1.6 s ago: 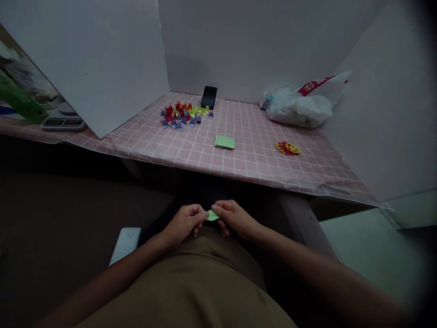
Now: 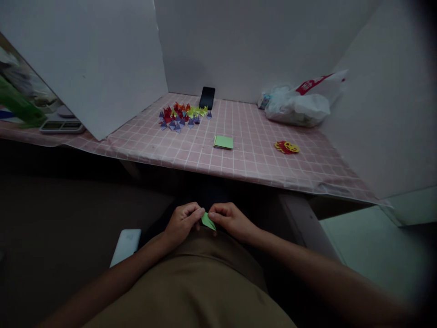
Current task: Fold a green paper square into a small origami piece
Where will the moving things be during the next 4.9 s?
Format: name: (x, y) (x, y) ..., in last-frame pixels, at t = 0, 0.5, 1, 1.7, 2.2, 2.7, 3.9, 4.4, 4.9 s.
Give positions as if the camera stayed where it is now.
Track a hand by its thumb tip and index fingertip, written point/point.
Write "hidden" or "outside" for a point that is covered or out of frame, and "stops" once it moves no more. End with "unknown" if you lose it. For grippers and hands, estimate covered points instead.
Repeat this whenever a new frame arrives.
folded green origami paper: (208, 220) (206, 213) (205, 220) (210, 208) (208, 210) (208, 211) (210, 207) stops
left hand: (204, 208)/(200, 223) (206, 210)/(204, 209) (206, 211)/(207, 205) (210, 211)/(207, 212) (208, 211)/(206, 209) (206, 207)/(206, 208) (209, 212)/(207, 213) stops
right hand: (207, 214)/(211, 224) (209, 208)/(211, 218) (208, 217)/(203, 215) (211, 210)/(215, 214) (210, 211)/(211, 211) (214, 212)/(212, 217) (211, 207)/(214, 210) (211, 208)/(213, 213) (209, 210)/(212, 214)

